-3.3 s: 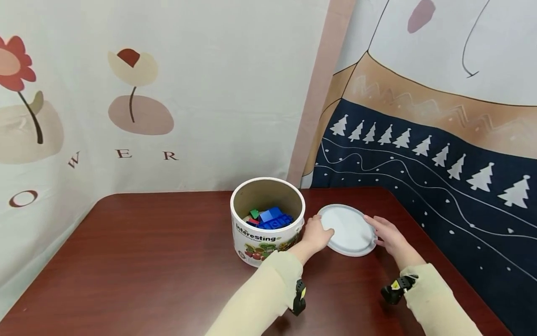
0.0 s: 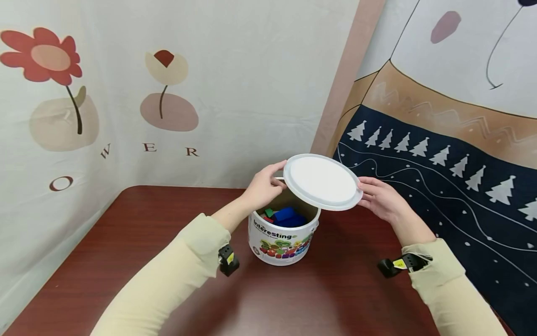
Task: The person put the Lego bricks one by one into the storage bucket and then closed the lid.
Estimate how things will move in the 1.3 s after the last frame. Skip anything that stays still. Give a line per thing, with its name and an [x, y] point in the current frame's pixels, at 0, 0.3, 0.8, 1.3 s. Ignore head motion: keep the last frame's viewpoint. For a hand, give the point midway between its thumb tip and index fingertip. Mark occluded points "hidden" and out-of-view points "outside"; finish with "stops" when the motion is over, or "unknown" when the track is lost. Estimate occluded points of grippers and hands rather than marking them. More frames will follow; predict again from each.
round white bucket lid: [323, 182] [307, 176] [297, 166] hidden
left hand: [279, 175] [265, 172] [253, 166] unknown
right hand: [349, 181] [337, 171] [325, 172] unknown

